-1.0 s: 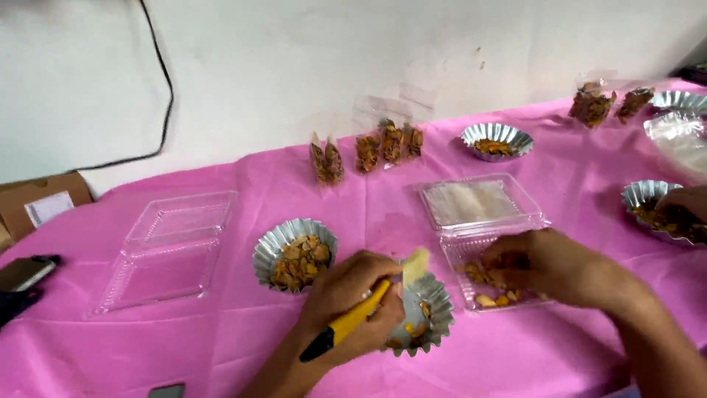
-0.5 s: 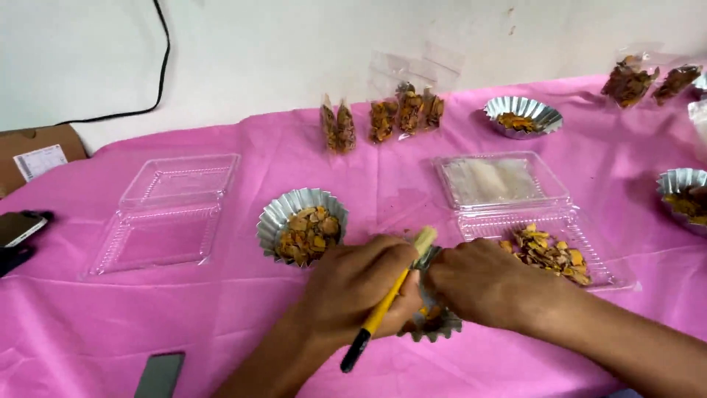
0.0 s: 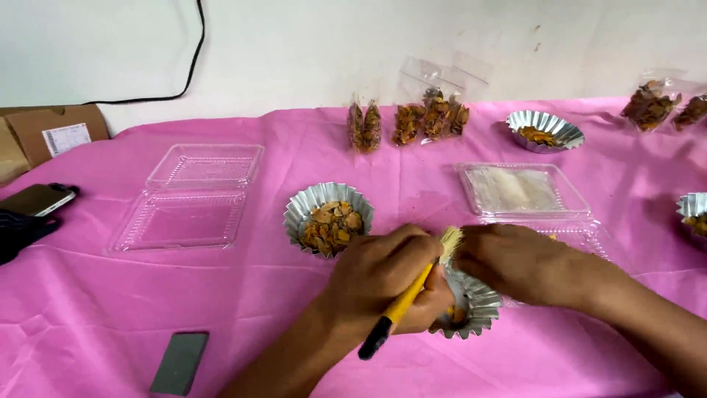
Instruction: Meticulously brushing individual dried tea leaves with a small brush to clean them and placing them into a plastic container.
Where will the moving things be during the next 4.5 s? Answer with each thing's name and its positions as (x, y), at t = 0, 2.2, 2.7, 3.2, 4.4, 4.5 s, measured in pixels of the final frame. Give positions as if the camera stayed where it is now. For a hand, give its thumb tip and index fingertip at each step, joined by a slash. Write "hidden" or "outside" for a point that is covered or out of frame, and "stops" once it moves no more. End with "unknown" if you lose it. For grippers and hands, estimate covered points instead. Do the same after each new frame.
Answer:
yellow-handled brush: (412, 291) (439, 269) (407, 283) (370, 299) (399, 287) (405, 291)
left hand: (421, 265)/(427, 257) (449, 262)/(454, 244) outside (426, 273)/(433, 249) (437, 272)/(439, 269) (442, 273)/(441, 270)
right hand: (458, 264)/(481, 272) (475, 248)/(473, 245) unknown

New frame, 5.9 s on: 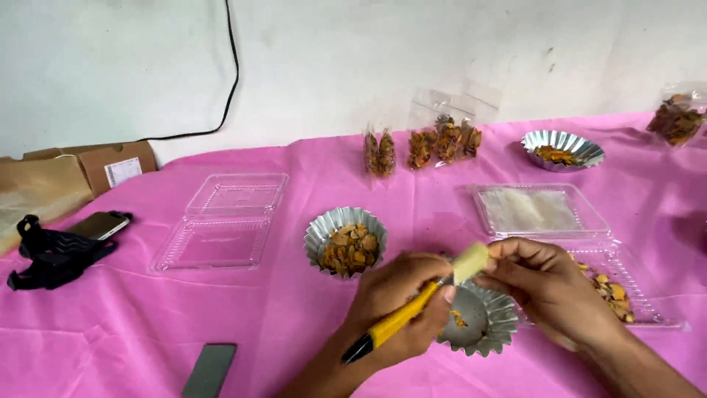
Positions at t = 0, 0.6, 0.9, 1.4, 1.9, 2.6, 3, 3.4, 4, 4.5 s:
yellow-handled brush: (418, 303) (405, 303) (404, 280) (407, 280) (410, 273) (421, 269) (418, 276) (426, 279) (415, 282) (421, 276)
fluted metal tin: (473, 315) (473, 315) (473, 315) (487, 305) (465, 277) (470, 278) (467, 281) (466, 284) (460, 290) (460, 290)
dried tea leaf piece: (490, 265) (494, 282) (536, 259) hidden hidden hidden hidden hidden hidden hidden
left hand: (450, 289)/(450, 272) (447, 303)/(446, 300) (435, 280)/(441, 256) (426, 276)/(432, 272) (411, 280)/(399, 278) (415, 269)/(405, 277) (416, 264)/(410, 272) (428, 267)/(424, 274) (422, 263)/(425, 258) (429, 267)/(431, 257)
right hand: (492, 264)/(479, 258) (500, 283)/(493, 281) (540, 264)/(532, 271) (475, 278)/(508, 285) (460, 244)/(474, 262) (463, 243)/(495, 257) (464, 247)/(488, 261) (472, 250)/(498, 263) (447, 323)/(434, 316) (442, 315)/(445, 320)

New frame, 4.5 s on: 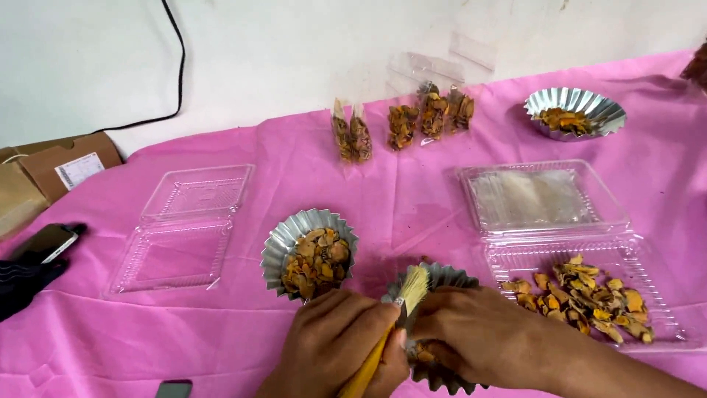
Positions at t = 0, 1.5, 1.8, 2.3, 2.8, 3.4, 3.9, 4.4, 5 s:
yellow-handled brush: (382, 341) (395, 360) (380, 337) (375, 337) (363, 334) (395, 318) (385, 288) (377, 288) (363, 317)
dried tea leaf piece: hidden hidden hidden hidden (446, 350) (446, 350) (446, 350) (446, 350) (465, 303)
left hand: (394, 326)/(396, 312) (415, 354)/(407, 338) (392, 329)/(384, 320) (391, 321)/(387, 321) (390, 319)/(390, 295) (421, 302)/(427, 297) (423, 286)/(425, 287) (400, 281)/(402, 283) (393, 296)/(392, 295)
right hand: (425, 347)/(428, 351) (478, 311)/(460, 317) (594, 307)/(584, 296) (446, 355)/(438, 355) (462, 303)/(449, 299) (476, 275)/(468, 272) (500, 291)/(487, 284) (476, 347)/(489, 353) (471, 314)/(461, 317)

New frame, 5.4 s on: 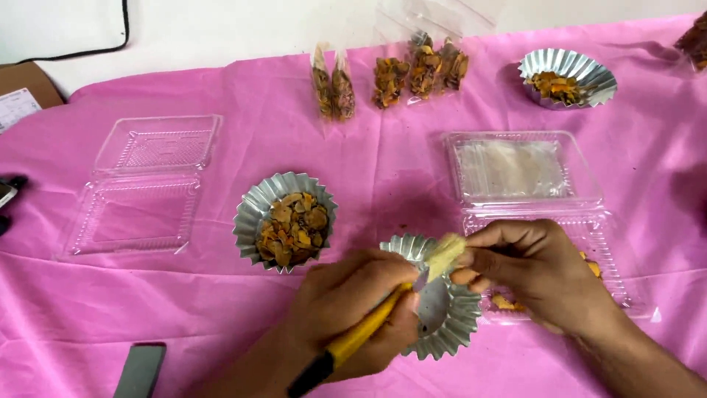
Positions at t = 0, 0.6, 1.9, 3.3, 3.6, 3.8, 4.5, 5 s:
yellow-handled brush: (381, 311) (361, 310) (337, 308) (361, 311) (357, 308) (339, 315) (331, 301) (214, 396)
left hand: (403, 293)/(407, 284) (391, 290)/(397, 289) (370, 276)/(370, 266) (380, 285)/(385, 277) (372, 285)/(375, 276) (364, 287)/(372, 275) (366, 273)/(371, 265) (260, 348)/(262, 334)
right hand: (464, 260)/(457, 256) (475, 257)/(463, 253) (439, 292)/(432, 300) (422, 328)/(419, 334) (437, 322)/(434, 324) (445, 271)/(432, 277) (480, 269)/(487, 262) (436, 259)/(444, 259)

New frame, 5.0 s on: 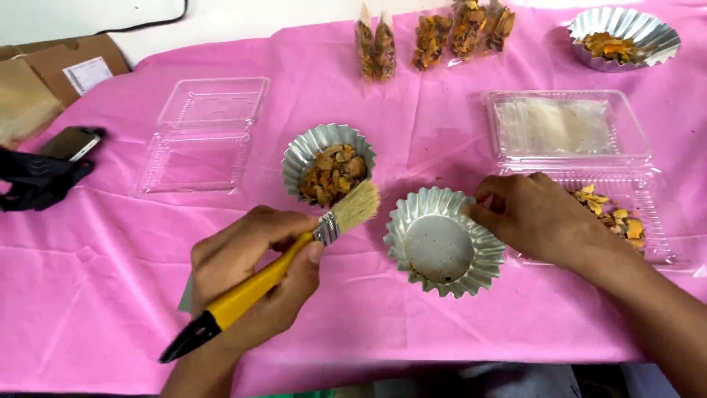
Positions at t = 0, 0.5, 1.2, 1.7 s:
yellow-handled brush: (276, 271) (207, 378) outside outside
fluted metal tin: (444, 242) (438, 257) (371, 157) (281, 377)
left hand: (313, 239)/(315, 229) outside/(218, 347) outside/(244, 359) outside
right hand: (468, 208)/(476, 212) (460, 216)/(475, 231) (419, 94)/(426, 104) (346, 287)/(346, 287)

